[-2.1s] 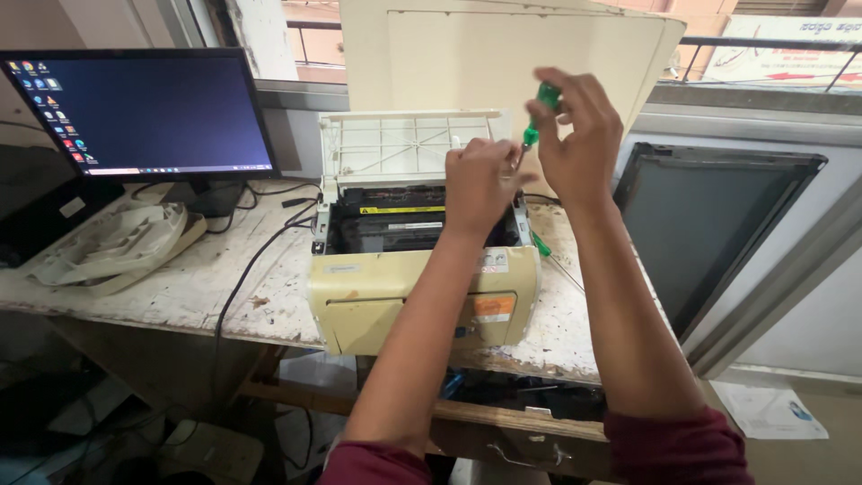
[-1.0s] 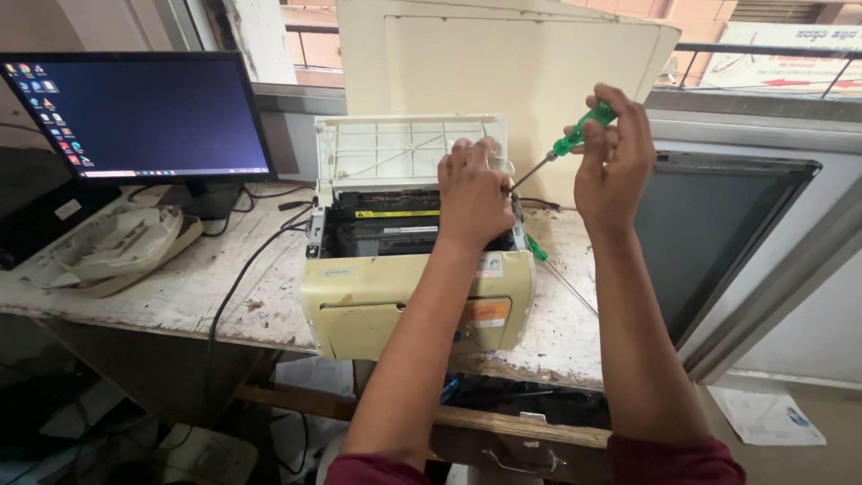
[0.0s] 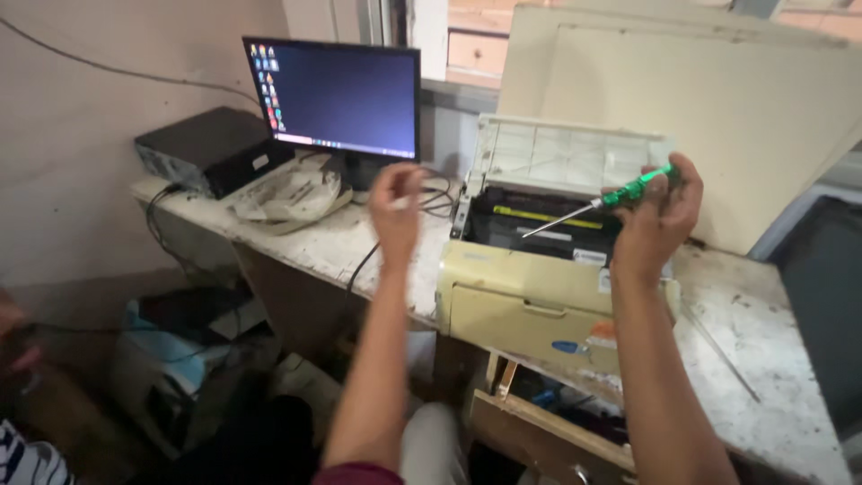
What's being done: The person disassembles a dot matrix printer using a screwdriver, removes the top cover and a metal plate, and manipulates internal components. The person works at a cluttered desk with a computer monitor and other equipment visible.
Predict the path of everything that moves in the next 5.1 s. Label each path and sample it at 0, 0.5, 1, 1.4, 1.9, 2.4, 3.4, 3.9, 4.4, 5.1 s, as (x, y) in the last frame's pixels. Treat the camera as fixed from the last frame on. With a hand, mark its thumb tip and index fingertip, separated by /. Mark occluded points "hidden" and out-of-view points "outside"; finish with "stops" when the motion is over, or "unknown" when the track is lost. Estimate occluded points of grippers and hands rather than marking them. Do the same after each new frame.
short green-handled screwdriver: (613, 198) (591, 201) (602, 190) (490, 116) (495, 134) (482, 140) (475, 130) (486, 152) (479, 131) (479, 127)
left hand: (418, 179)/(416, 172) (342, 223)/(337, 217) (475, 188)/(468, 164) (447, 176)/(464, 177) (444, 179)/(469, 181) (447, 178)/(470, 181) (457, 177)/(471, 170) (483, 180)/(485, 178) (479, 171)/(479, 168) (475, 168)/(479, 162)
right hand: (658, 176)/(672, 158) (623, 174)/(635, 155) (636, 170)/(659, 144) (500, 86)/(505, 55) (507, 103)/(515, 71) (486, 115)/(488, 83) (464, 99)/(471, 93) (479, 129)/(496, 141) (460, 89)/(481, 84) (487, 86)/(478, 73)

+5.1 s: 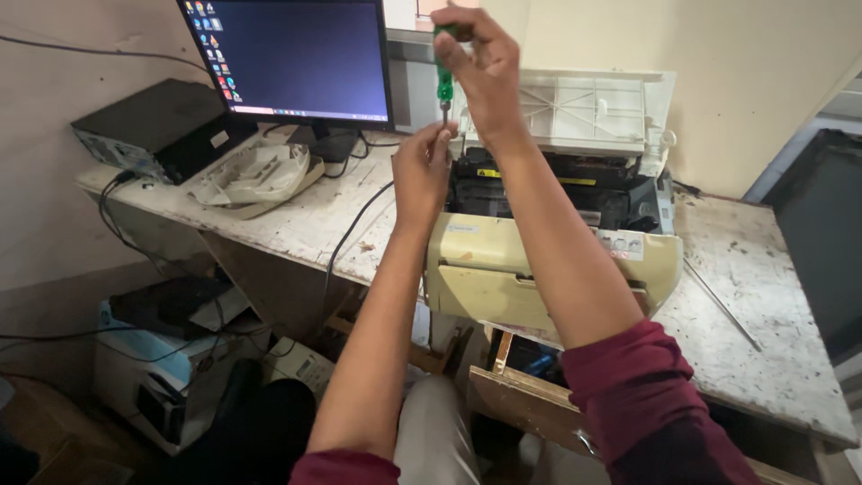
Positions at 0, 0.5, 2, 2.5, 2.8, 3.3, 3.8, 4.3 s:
short green-handled screwdriver: (444, 86) (461, 82) (453, 74) (490, 60) (492, 61) (481, 61) (486, 59) (796, 23)
left hand: (447, 134)/(451, 126) (460, 132)/(447, 129) (452, 150)/(440, 142) (439, 159)/(439, 162) (421, 145)/(416, 151) (355, 222)/(349, 195) (402, 219)/(396, 209) (409, 221)/(403, 222)
right hand: (447, 37)/(436, 23) (436, 36)/(449, 2) (400, 72)/(429, 46) (456, 25)/(471, 26) (455, 26)/(469, 28) (442, 33)/(461, 33) (452, 26)/(480, 12) (756, 8)/(799, 4)

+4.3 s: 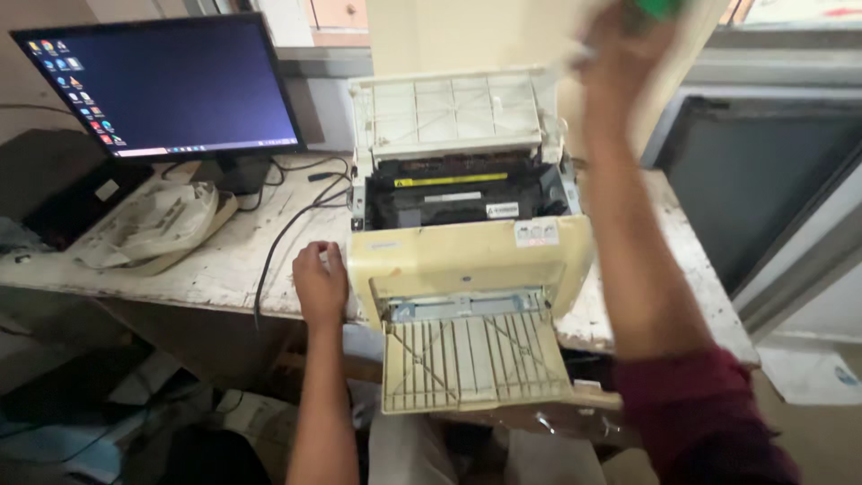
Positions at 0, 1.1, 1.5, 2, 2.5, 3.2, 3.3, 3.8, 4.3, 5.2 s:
short green-handled screwdriver: (646, 13) (610, 252) (605, 258) (607, 264) (608, 255) stops
beige printer paper tray flap: (473, 360) (473, 360) (463, 325) (474, 299) (488, 294) stops
left hand: (334, 245)/(329, 247) (448, 406)/(429, 389) (492, 318)/(474, 303) (492, 252)/(471, 220) (541, 219)/(508, 199) (574, 144)/(568, 124) (568, 141)/(564, 126) (573, 138)/(574, 129) (570, 141)/(570, 133) (567, 146)/(566, 131)
right hand: (615, 2)/outside (587, 232)/(575, 216) (577, 244)/(576, 233) (577, 242)/(575, 232) (579, 217)/(581, 213) (580, 127)/(574, 125) (574, 130)/(569, 127) (578, 127)/(567, 120) (578, 135)/(581, 112) (575, 138)/(581, 102)

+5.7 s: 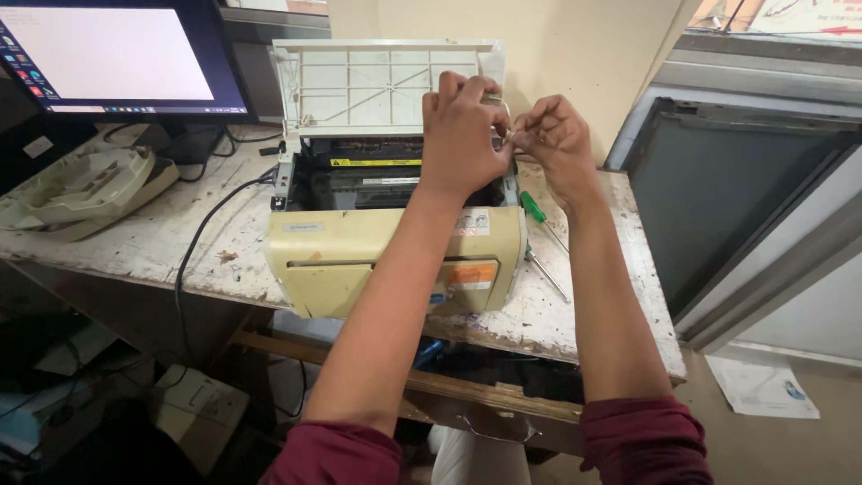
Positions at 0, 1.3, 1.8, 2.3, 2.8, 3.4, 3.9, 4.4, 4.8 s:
left hand: (509, 143)/(505, 137) (510, 143)/(506, 138) (470, 71)/(463, 51) (288, 72)/(305, 88) (297, 99)/(316, 110) (291, 93)/(315, 100) (293, 91)/(314, 100) (300, 83)/(316, 98) (303, 84)/(317, 89)
right hand: (515, 139)/(534, 116) (538, 121)/(547, 108) (534, 89)/(536, 86) (525, 108)/(497, 115) (508, 97)/(493, 106) (511, 94)/(500, 93) (512, 90)/(501, 91) (503, 71)/(492, 82) (501, 76)/(486, 93)

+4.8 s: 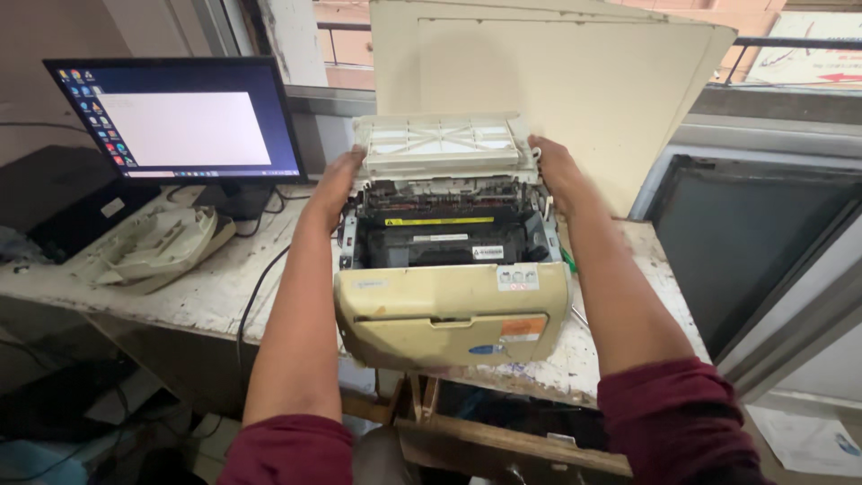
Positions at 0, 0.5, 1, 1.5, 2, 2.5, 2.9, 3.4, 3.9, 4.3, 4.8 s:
white ribbed printer top cover: (442, 143) (437, 140) (438, 130) (436, 123) (373, 100) (202, 198) (107, 248) (131, 238) (132, 237) stops
left hand: (357, 149)/(366, 151) (336, 136)/(362, 149) (334, 141)/(358, 141) (325, 116)/(345, 140) (236, 103)/(250, 141) (84, 246)/(114, 241) (48, 299)/(86, 290) (177, 241)/(189, 242) (172, 248)/(188, 247) (270, 223)/(290, 225) (305, 227)/(341, 225)
right hand: (533, 136)/(518, 150) (537, 125)/(513, 143) (532, 140)/(531, 131) (537, 133)/(540, 97) (499, 91)/(494, 60) (389, 216)/(398, 168) (377, 255)/(384, 199) (380, 256)/(388, 209) (384, 255)/(393, 223) (411, 282)/(412, 285) (388, 389)/(460, 312)

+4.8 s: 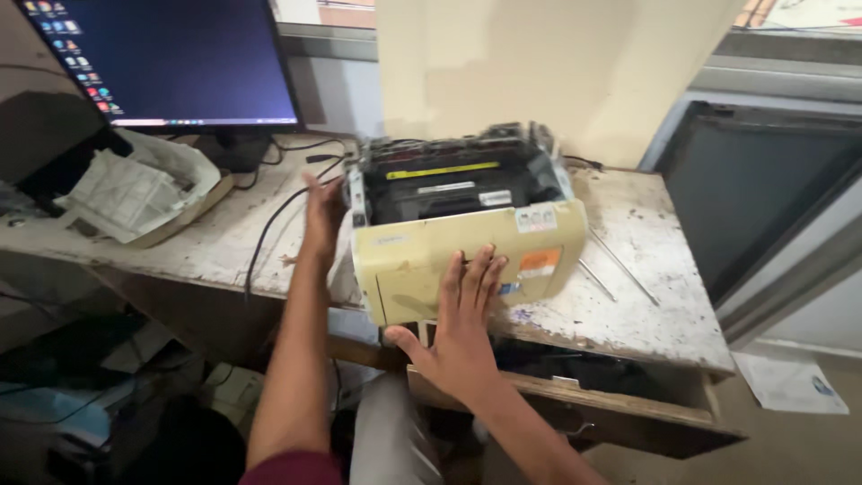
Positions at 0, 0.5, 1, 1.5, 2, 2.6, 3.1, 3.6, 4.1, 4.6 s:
beige printer: (465, 226) (423, 214) (463, 220) (460, 217) (437, 222) (451, 214) (448, 215) (449, 212) (447, 217) (453, 221)
left hand: (306, 175)/(342, 176) (373, 289)/(326, 263) (386, 280)/(376, 256) (408, 162)/(411, 167) (435, 176)/(427, 174) (472, 288)/(448, 224) (441, 280)/(445, 230) (442, 277)/(450, 233) (441, 268)/(452, 235) (461, 289)/(469, 218)
right hand: (393, 330)/(464, 257) (478, 225)/(511, 181) (572, 226)/(555, 205) (534, 241)/(537, 204) (552, 199)/(546, 201) (562, 194)/(550, 182) (550, 207)/(554, 187) (554, 211)/(553, 184) (567, 200)/(559, 193) (587, 181)/(575, 164)

